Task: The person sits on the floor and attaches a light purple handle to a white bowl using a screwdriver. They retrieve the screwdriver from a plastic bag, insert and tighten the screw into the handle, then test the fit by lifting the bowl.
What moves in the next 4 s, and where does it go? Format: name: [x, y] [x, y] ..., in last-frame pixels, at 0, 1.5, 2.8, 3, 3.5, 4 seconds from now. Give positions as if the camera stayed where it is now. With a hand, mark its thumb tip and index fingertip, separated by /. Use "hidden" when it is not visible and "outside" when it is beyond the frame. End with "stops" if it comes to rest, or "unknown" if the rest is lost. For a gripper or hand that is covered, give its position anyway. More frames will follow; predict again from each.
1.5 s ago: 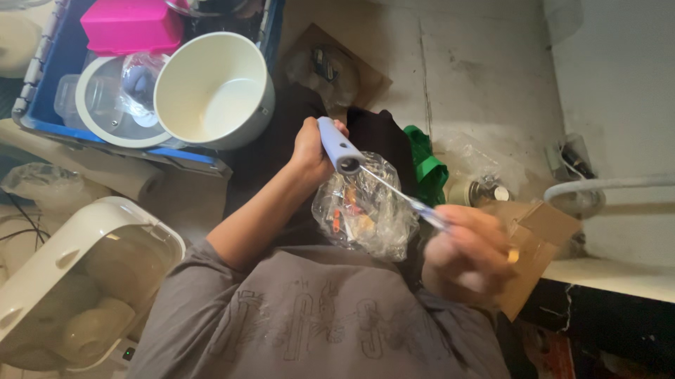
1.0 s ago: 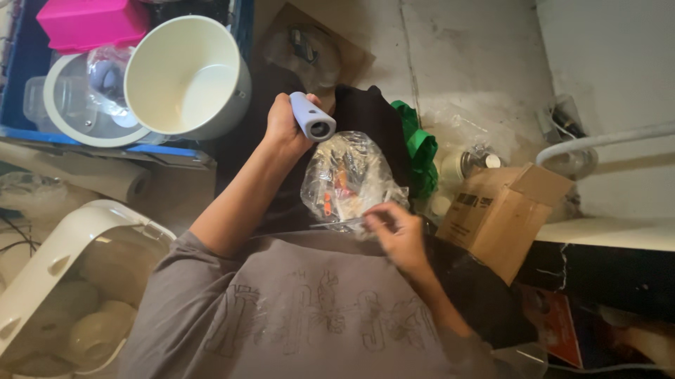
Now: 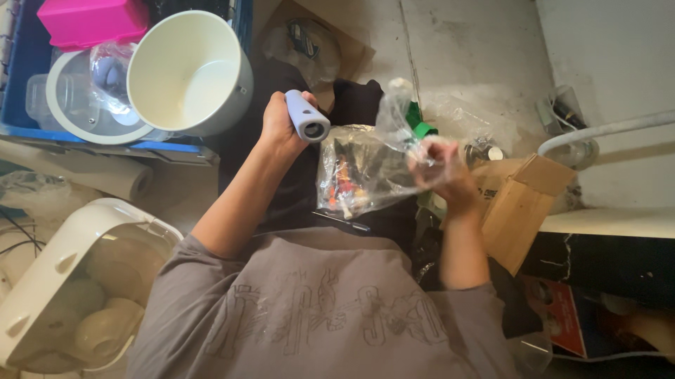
clear plastic bag of tools: [371, 163] [363, 174] [369, 180] [365, 174] [346, 166] [336, 150]
right hand: [448, 142]/[419, 156] [340, 171]/[324, 140] [346, 213]/[327, 198] [335, 189]/[336, 187] [353, 205]/[329, 182] [595, 217]/[616, 186]

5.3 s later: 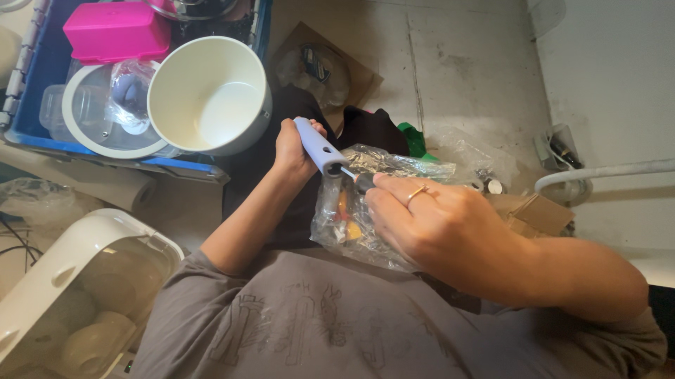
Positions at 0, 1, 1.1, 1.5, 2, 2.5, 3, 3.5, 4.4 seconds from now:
light purple handle: [317, 146] [314, 148] [313, 148] [313, 147] [314, 150] [322, 166] [324, 157] [330, 145] [328, 133]
black and orange screwdriver: [365, 184] [363, 189] [366, 191] [381, 198] [453, 244] [381, 239] hidden hidden hidden
left hand: [299, 120]/[306, 119] [297, 122]/[304, 123] [296, 123]/[304, 124] [296, 122]/[304, 123] [298, 124]/[306, 125] [289, 120]/[297, 116] [273, 114]/[282, 109] [281, 117]/[291, 103] [278, 123]/[292, 109]
right hand: [381, 218]/[383, 199] [391, 226]/[385, 209] [397, 228]/[388, 209] [400, 232]/[403, 208] [470, 261]/[477, 241] [382, 246]/[379, 232] [360, 215]/[362, 172] [345, 173]/[348, 152] [343, 152]/[342, 124]

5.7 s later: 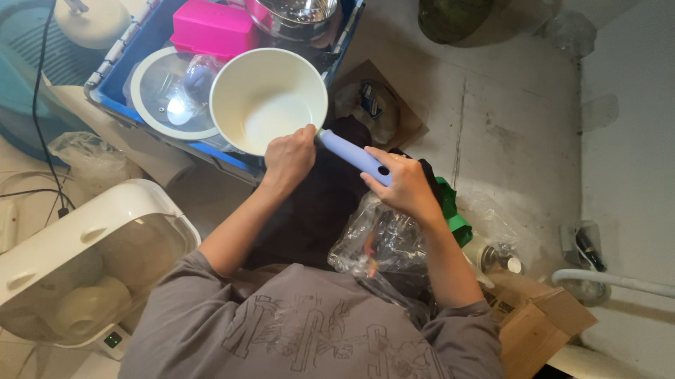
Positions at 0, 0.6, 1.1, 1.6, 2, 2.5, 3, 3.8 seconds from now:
light purple handle: [355, 156] [431, 134] [454, 174] [447, 182] [461, 212] [447, 213] [505, 172] [491, 146]
white bowl: [269, 102] [332, 135] [365, 175] [368, 176] [362, 154] [347, 137] [387, 192] [404, 195]
left hand: [308, 143]/[307, 141] [371, 150]/[356, 136] [384, 183]/[397, 156] [373, 192]/[390, 146] [392, 201]/[383, 186] [381, 188]/[370, 178] [419, 211]/[415, 185] [436, 175]/[449, 156]
right hand: [365, 177]/[369, 148] [429, 131]/[465, 104] [440, 167]/[500, 152] [417, 157]/[501, 146] [421, 196]/[490, 176] [418, 201]/[465, 196] [499, 172]/[514, 152] [511, 133]/[493, 125]

